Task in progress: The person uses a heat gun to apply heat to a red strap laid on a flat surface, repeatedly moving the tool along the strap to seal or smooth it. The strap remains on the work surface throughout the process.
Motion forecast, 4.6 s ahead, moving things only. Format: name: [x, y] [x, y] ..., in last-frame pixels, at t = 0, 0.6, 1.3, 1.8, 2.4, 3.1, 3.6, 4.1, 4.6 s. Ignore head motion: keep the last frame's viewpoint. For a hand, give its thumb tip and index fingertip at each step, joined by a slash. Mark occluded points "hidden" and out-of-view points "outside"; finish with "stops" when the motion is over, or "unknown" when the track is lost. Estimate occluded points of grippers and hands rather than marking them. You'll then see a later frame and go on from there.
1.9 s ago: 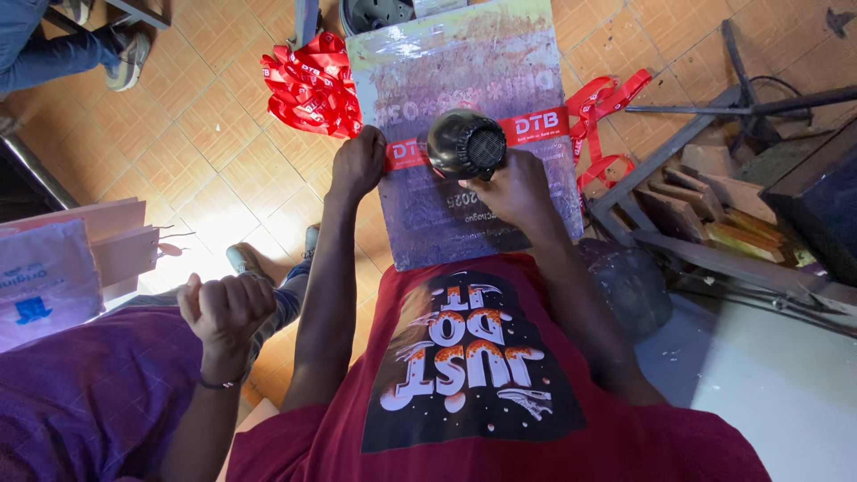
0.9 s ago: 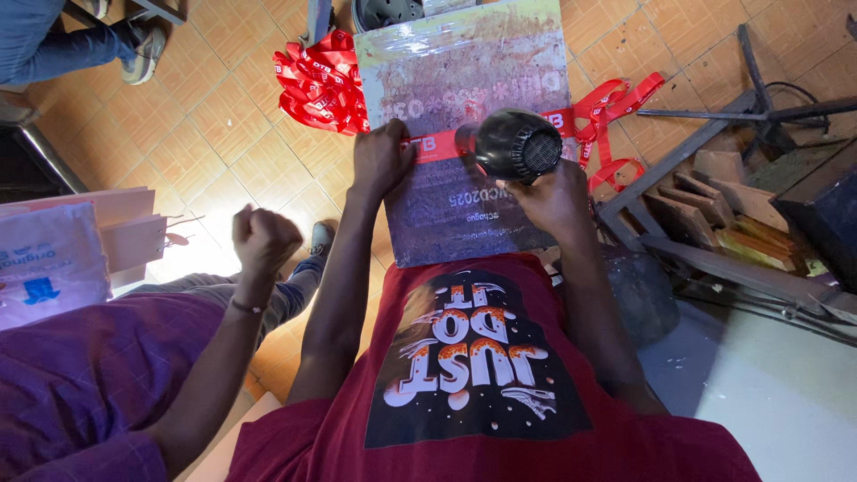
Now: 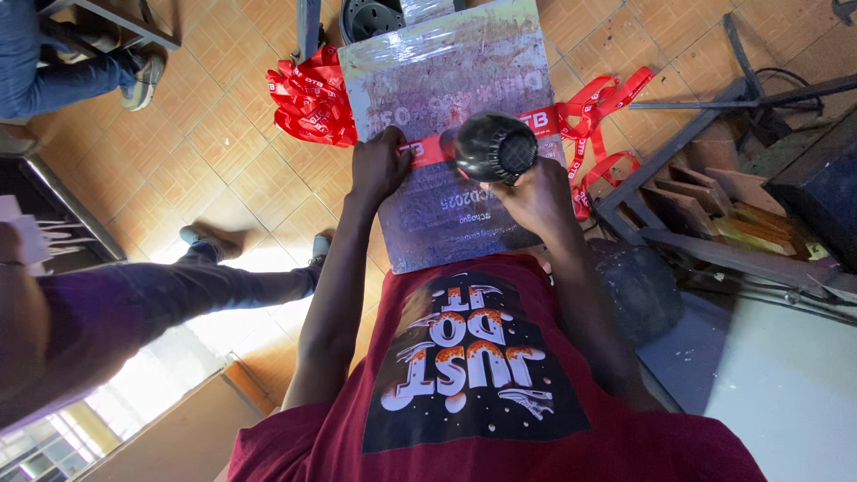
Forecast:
black heat gun: [494, 149] [476, 149] [496, 139] [481, 149] [483, 156] [495, 150] [475, 152] [474, 148] [465, 132]
red printed strap: [442, 147] [425, 154] [448, 150] [435, 154] [439, 151] [449, 148] [429, 156] [434, 155] [512, 123]
left hand: [411, 153]/[400, 147] [404, 157]/[394, 152] [405, 155]/[398, 149] [407, 153]/[398, 150] [406, 151]/[400, 151] [411, 163]/[401, 150] [407, 160]/[401, 149] [425, 157]/[418, 146] [427, 154]/[422, 144]
right hand: [488, 179]/[507, 180] [479, 183]/[493, 179] [490, 175]/[511, 175] [482, 182]/[498, 185] [489, 190]/[506, 193] [496, 182]/[510, 183] [482, 182]/[501, 187] [488, 180]/[505, 182] [484, 164]/[499, 163]

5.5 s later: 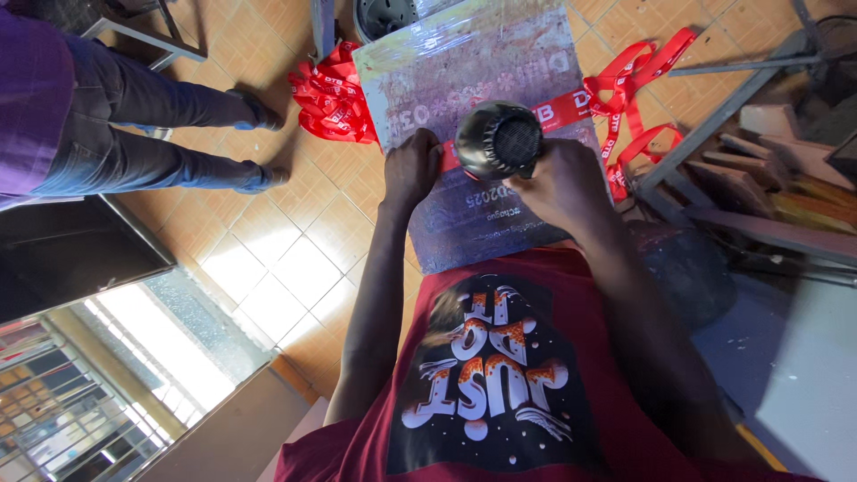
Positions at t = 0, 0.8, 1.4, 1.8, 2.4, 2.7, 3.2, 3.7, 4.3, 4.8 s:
black heat gun: [498, 141] [513, 153] [496, 153] [538, 139] [538, 144] [543, 136] [529, 133] [511, 148] [538, 139] [492, 136]
red printed strap: [449, 155] [458, 149] [447, 156] [465, 148] [464, 145] [454, 151] [473, 143] [451, 153] [464, 148] [450, 155]
left hand: [441, 148]/[434, 148] [438, 152]/[430, 141] [440, 155]/[431, 144] [440, 156]/[433, 143] [439, 154]/[433, 142] [439, 156]/[433, 143] [436, 155]/[430, 142] [400, 169]/[399, 161] [411, 165]/[407, 157] [423, 168]/[410, 155]
right hand: [513, 175]/[534, 177] [524, 182]/[543, 184] [507, 185]/[527, 184] [532, 186]/[555, 179] [536, 182]/[544, 178] [519, 194]/[535, 178] [531, 169]/[555, 171] [522, 177]/[534, 174] [531, 176]/[547, 175] [500, 175]/[518, 171]

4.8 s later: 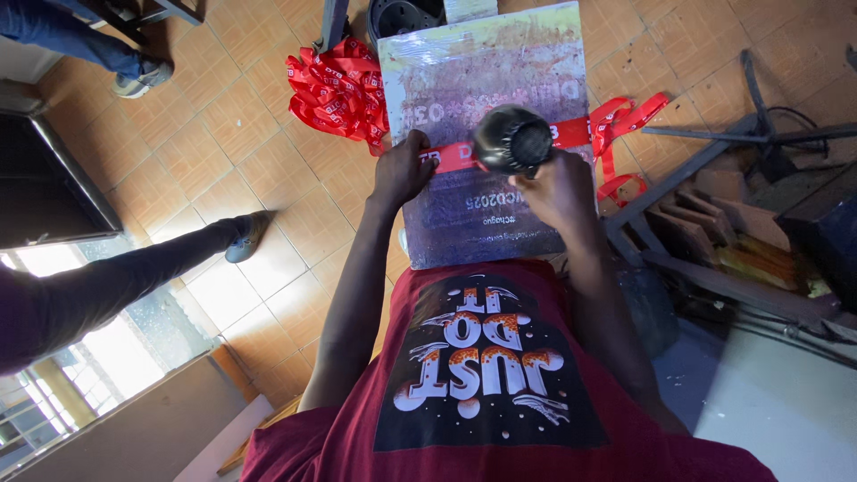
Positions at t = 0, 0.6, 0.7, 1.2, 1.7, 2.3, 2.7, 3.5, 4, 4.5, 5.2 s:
black heat gun: [510, 141] [511, 150] [535, 150] [504, 162] [524, 161] [555, 142] [513, 155] [539, 151] [541, 158] [553, 158] [550, 152]
red printed strap: [461, 155] [459, 154] [480, 151] [452, 155] [465, 154] [490, 149] [458, 154] [486, 151] stops
left hand: [433, 162]/[422, 148] [434, 161]/[423, 147] [433, 162]/[424, 147] [438, 163]/[424, 147] [440, 161]/[429, 146] [428, 157]/[423, 146] [451, 154]/[444, 141] [454, 157]/[442, 139] [455, 164]/[442, 139] [455, 163]/[441, 139] [409, 163]/[408, 156]
right hand: [512, 178]/[529, 178] [510, 187]/[531, 200] [526, 186]/[545, 193] [503, 192]/[524, 202] [523, 190]/[543, 200] [545, 180]/[557, 182] [514, 185]/[531, 195] [537, 184]/[554, 188] [535, 191]/[552, 196] [548, 192]/[566, 199] [545, 185]/[562, 188]

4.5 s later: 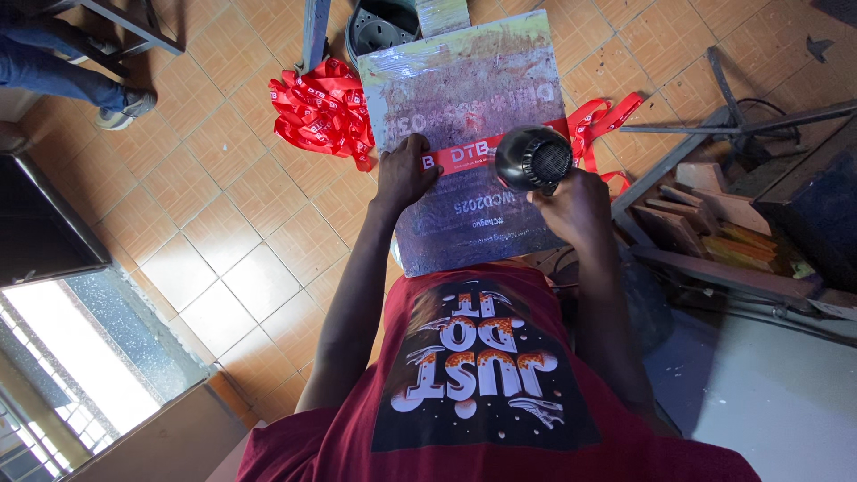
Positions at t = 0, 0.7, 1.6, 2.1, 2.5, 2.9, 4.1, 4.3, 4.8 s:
black heat gun: [533, 159] [530, 153] [483, 158] [493, 166] [474, 156] [489, 158] [516, 151] [539, 144] [474, 159]
red printed strap: [474, 153] [473, 153] [436, 165] [449, 161] [428, 165] [439, 163] [465, 157] [480, 152] [426, 171]
left hand: [440, 171]/[425, 149] [395, 174]/[394, 167] [411, 168]/[405, 159] [426, 178]/[412, 155] [431, 183]/[413, 156] [432, 184]/[413, 154] [450, 161]/[440, 147] [438, 153]/[436, 144] [410, 174]/[398, 165]
right hand: [532, 191]/[549, 197] [528, 186]/[544, 187] [492, 188]/[505, 191] [497, 199]/[516, 199] [482, 187]/[497, 189] [494, 190]/[515, 189] [515, 188]/[532, 187] [535, 182]/[551, 181] [485, 189]/[500, 188]

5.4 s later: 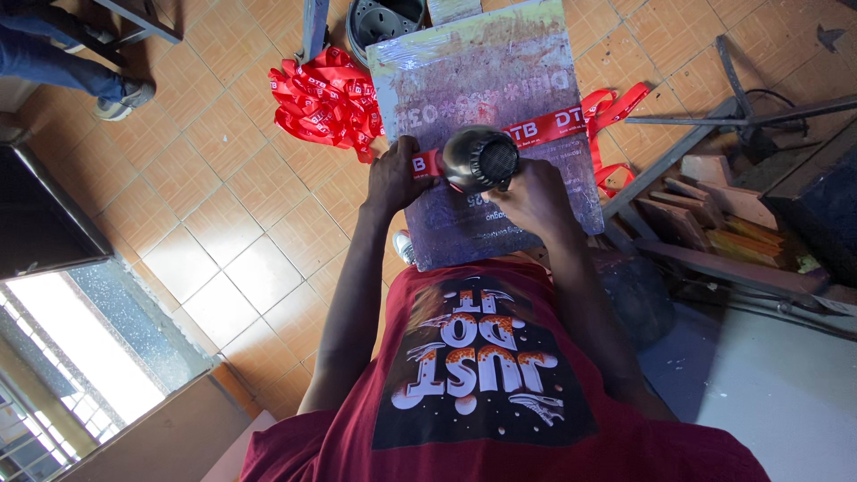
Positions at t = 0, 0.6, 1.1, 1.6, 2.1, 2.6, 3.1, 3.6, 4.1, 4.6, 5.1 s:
black heat gun: [479, 161] [493, 162] [490, 153] [503, 159] [491, 153] [520, 145] [503, 152] [490, 158] [483, 159] [481, 158] [498, 157]
red printed strap: [431, 163] [440, 158] [438, 160] [448, 156] [443, 157] [472, 149] [457, 158] [439, 162] [436, 161] [434, 161] [452, 160]
left hand: [437, 183]/[417, 149] [441, 183]/[418, 148] [440, 183]/[418, 148] [437, 183]/[418, 148] [436, 177]/[422, 149] [387, 172]/[382, 159] [429, 164]/[432, 154] [435, 179]/[425, 155] [422, 174]/[414, 154] [418, 175]/[408, 154] [413, 172]/[403, 151]
right hand: [493, 188]/[507, 191] [504, 191]/[515, 195] [495, 184]/[513, 187] [509, 194]/[526, 194] [498, 187]/[513, 189] [530, 177]/[546, 180] [508, 188]/[525, 185] [498, 192]/[518, 195] [493, 190]/[508, 194] [479, 191]/[499, 203] [493, 183]/[523, 198]

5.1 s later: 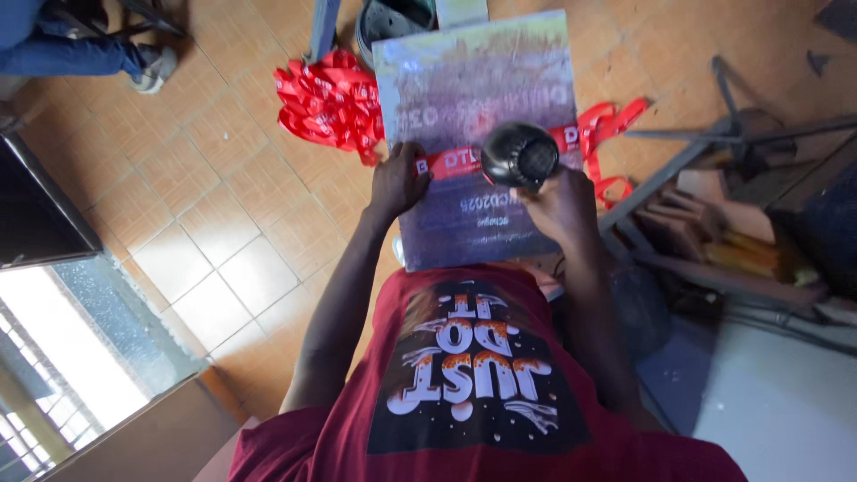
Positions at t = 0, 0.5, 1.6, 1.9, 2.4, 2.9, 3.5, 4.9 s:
black heat gun: [518, 157] [504, 161] [522, 160] [542, 150] [543, 155] [520, 162] [522, 164] [528, 153]
red printed strap: [467, 161] [451, 163] [464, 165] [485, 160] [486, 161] [462, 165] [461, 165] [470, 161]
left hand: [428, 171]/[419, 151] [430, 177]/[414, 157] [432, 173]/[431, 163] [447, 173]/[445, 156] [450, 173]/[447, 154] [449, 173]/[447, 155] [447, 173]/[446, 156] [453, 171]/[453, 149]
right hand: [512, 183]/[541, 198] [507, 195]/[526, 197] [519, 191]/[541, 198] [539, 187]/[558, 188] [538, 190]/[557, 191] [517, 197]/[538, 200] [521, 200]/[540, 197] [529, 187]/[542, 187]

